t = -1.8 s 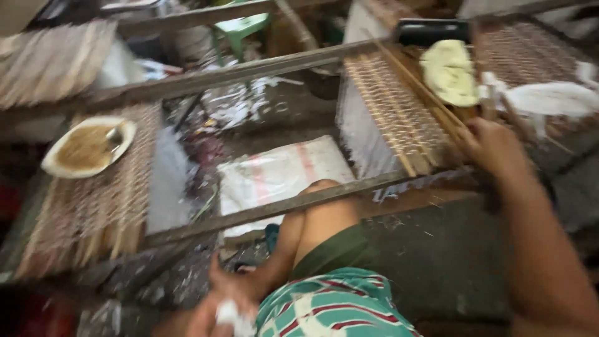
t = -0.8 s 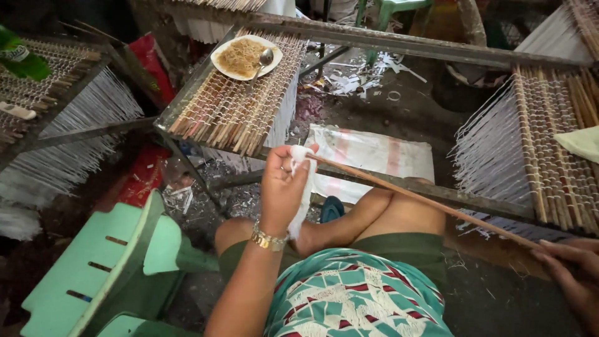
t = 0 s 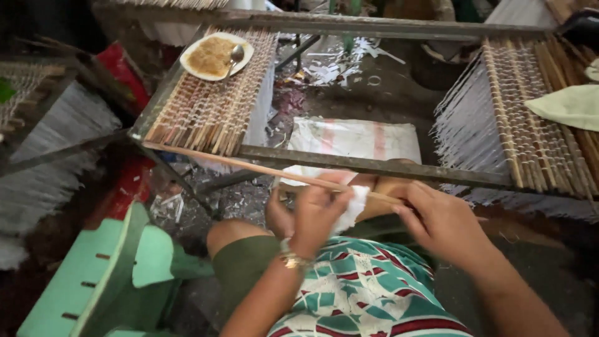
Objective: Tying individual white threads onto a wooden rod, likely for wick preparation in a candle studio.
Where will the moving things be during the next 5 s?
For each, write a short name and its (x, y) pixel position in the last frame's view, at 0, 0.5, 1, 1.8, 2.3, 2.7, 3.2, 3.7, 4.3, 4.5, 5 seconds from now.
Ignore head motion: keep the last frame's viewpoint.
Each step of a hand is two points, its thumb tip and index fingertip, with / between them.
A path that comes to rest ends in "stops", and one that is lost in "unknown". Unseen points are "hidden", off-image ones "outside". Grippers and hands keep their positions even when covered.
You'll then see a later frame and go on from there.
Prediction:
thin wooden rod: (281, 174) (357, 173) (336, 168) (329, 168) (327, 167) (333, 166) (323, 163) (335, 157) (358, 107) (346, 67) (329, 157)
bundle of white threads: (351, 208) (356, 197) (342, 193) (351, 188) (353, 191) (349, 197) (346, 193) (341, 183) (377, 162) (400, 151) (375, 180)
left hand: (338, 195)/(343, 180) (277, 172)/(291, 169) (295, 174)/(316, 185) (343, 184)/(343, 179) (355, 185)/(355, 184) (329, 180)/(329, 178) (299, 168)/(309, 181) (238, 159)/(245, 162) (246, 169)/(263, 186) (245, 190)/(261, 196) (357, 162)/(367, 155)
right hand: (403, 209)/(403, 201) (379, 179)/(373, 172) (366, 179)/(365, 167) (360, 174)/(363, 168) (361, 180)/(368, 171) (367, 174)/(373, 166) (366, 173)/(347, 162) (392, 166)/(390, 162) (430, 112)/(426, 110) (445, 80)/(444, 73) (392, 169)/(388, 157)

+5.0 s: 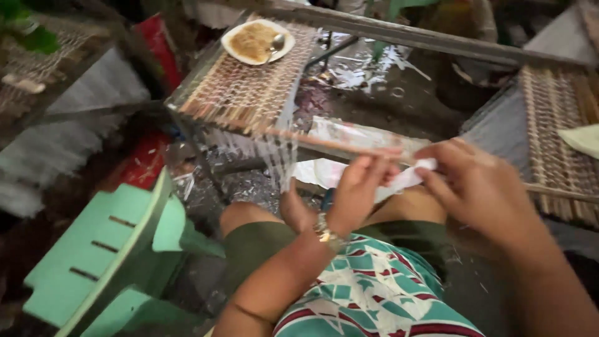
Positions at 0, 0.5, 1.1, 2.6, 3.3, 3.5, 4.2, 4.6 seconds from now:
thin wooden rod: (360, 152) (343, 149) (338, 143) (328, 133) (348, 123) (364, 81) (330, 134) (293, 125)
bundle of white threads: (402, 180) (397, 194) (404, 180) (389, 187) (412, 181) (425, 174) (403, 196) (404, 186)
left hand: (385, 161)/(394, 157) (387, 176)/(389, 176) (389, 177)/(391, 176) (339, 144)/(344, 163) (287, 126)/(297, 143) (277, 163)/(290, 182) (366, 147)/(379, 143) (395, 172)/(402, 169)
right hand: (422, 171)/(419, 160) (419, 170)/(423, 167) (418, 172)/(418, 164) (409, 163)/(393, 153) (450, 146)/(445, 140) (482, 114)/(479, 105) (440, 168)/(429, 161) (427, 167)/(424, 164)

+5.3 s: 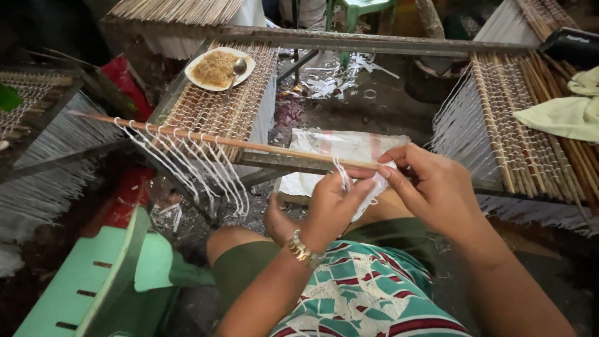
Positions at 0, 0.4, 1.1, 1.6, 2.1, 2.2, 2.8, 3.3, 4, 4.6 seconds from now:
thin wooden rod: (248, 145) (251, 145) (258, 148) (258, 144) (246, 137) (242, 133) (245, 130) (268, 134) (312, 79) (266, 145)
bundle of white threads: (373, 190) (372, 189) (362, 197) (366, 196) (366, 190) (368, 188) (366, 192) (363, 188) (408, 168) (372, 195)
left hand: (368, 179)/(365, 178) (371, 184)/(368, 176) (351, 178)/(350, 167) (338, 166)/(334, 169) (317, 155)/(326, 174) (324, 155)/(332, 174) (333, 161)/(321, 155) (260, 146)/(268, 154) (264, 189)/(277, 202) (351, 159)/(365, 153)
right hand: (387, 172)/(387, 164) (387, 169)/(384, 162) (386, 171)/(399, 169) (401, 166)/(393, 163) (387, 162)/(390, 161) (384, 160)/(388, 160) (387, 159)/(392, 159) (398, 160)/(401, 158) (451, 103)/(459, 100) (409, 163)/(400, 158)

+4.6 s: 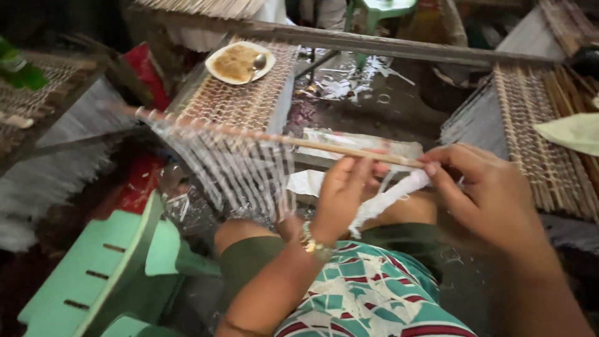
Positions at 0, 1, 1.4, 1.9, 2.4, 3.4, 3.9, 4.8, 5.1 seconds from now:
thin wooden rod: (285, 140) (258, 136) (253, 124) (257, 127) (257, 127) (287, 120) (306, 123) (256, 120) (256, 123)
bundle of white threads: (388, 198) (403, 183) (396, 190) (381, 201) (383, 199) (394, 188) (395, 186) (391, 193) (388, 190)
left hand: (369, 161)/(383, 156) (390, 185)/(391, 181) (391, 178)/(393, 179) (356, 167)/(360, 166) (319, 154)/(331, 162) (301, 143)/(310, 156) (299, 211)/(299, 226) (380, 170)/(385, 170) (367, 161)/(380, 169)
right hand: (430, 168)/(419, 163) (398, 178)/(405, 171) (412, 170)/(407, 166) (417, 170)/(406, 161) (414, 171)/(406, 165) (424, 161)/(422, 156) (427, 135)/(431, 134) (419, 165)/(409, 156) (419, 165)/(408, 155)

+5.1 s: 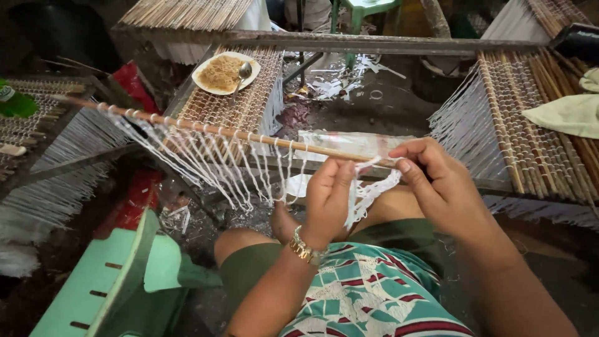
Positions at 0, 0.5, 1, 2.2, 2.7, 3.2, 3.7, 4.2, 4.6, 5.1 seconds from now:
thin wooden rod: (239, 135) (238, 128) (240, 127) (234, 130) (220, 150) (187, 153) (217, 147) (213, 136) (221, 141) (220, 141)
bundle of white threads: (374, 191) (380, 189) (373, 189) (371, 192) (351, 197) (383, 231) (387, 235) stops
left hand: (352, 163)/(366, 170) (364, 169)/(369, 165) (357, 163)/(364, 169) (374, 178)/(374, 172) (335, 168)/(345, 162) (275, 156)/(288, 149) (356, 176)/(361, 171) (362, 178)/(369, 174) (364, 182)/(357, 176) (317, 169)/(328, 182)
right hand: (403, 164)/(393, 155) (389, 166)/(395, 159) (403, 155)/(389, 153) (387, 168)/(380, 152) (371, 179)/(369, 166) (434, 232)/(436, 224) (385, 175)/(374, 168) (371, 181)/(380, 165) (381, 175)/(384, 167) (383, 176)/(371, 167)

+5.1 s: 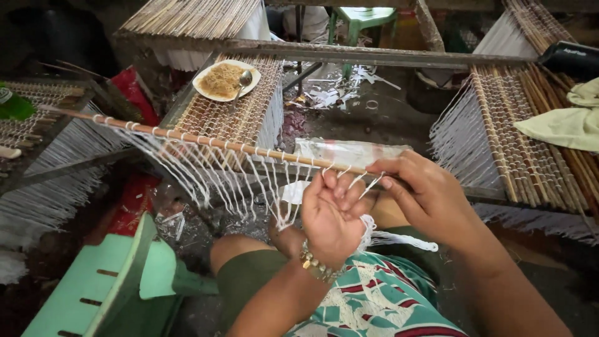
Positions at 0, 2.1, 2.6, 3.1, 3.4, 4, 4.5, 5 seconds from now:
thin wooden rod: (225, 144) (438, 84) (451, 53) (459, 32) (362, 84) (281, 103) (270, 106) hidden
bundle of white threads: (393, 240) (393, 240) (393, 240) (393, 240) (393, 240) (393, 240) (393, 240) (427, 219)
left hand: (319, 174)/(330, 187) (285, 76)/(297, 51) (337, 131)/(342, 122) (322, 246)/(329, 234) (315, 255)/(316, 250) (317, 258)/(316, 256) (314, 256)/(312, 257) (394, 247)/(393, 244)

